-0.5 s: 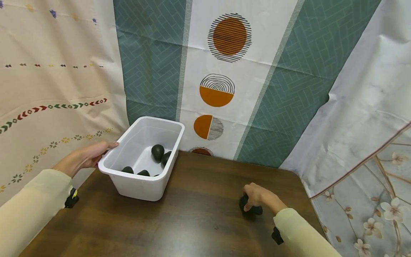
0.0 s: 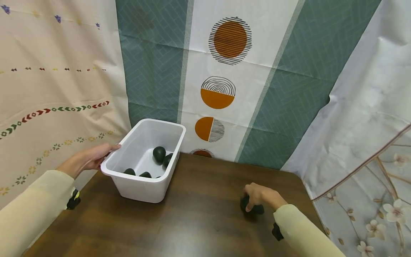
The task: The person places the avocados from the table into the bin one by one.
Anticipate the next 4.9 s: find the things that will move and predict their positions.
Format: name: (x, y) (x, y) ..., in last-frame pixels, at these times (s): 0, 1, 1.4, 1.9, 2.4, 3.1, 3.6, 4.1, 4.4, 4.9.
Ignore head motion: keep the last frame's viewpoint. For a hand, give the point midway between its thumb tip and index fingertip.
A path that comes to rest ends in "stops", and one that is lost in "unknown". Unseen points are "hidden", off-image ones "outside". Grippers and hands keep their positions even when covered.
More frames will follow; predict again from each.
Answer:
dark green avocado: (251, 206) (223, 183) (213, 179) (203, 178) (196, 178) (190, 176) (187, 171) (187, 164) (186, 161) (180, 155)
right hand: (243, 204) (217, 184) (207, 180) (197, 179) (191, 178) (184, 176) (182, 171) (180, 164) (180, 161) (175, 155)

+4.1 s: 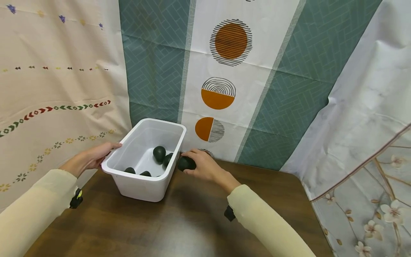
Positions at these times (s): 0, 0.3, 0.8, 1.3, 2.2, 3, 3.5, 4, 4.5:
dark green avocado: (187, 163) (186, 160) (181, 154) (172, 153) (157, 156) (158, 142) (163, 138) (165, 142) (165, 147)
right hand: (180, 164) (180, 160) (175, 154) (165, 152) (151, 157) (155, 140) (163, 134) (165, 138) (165, 143)

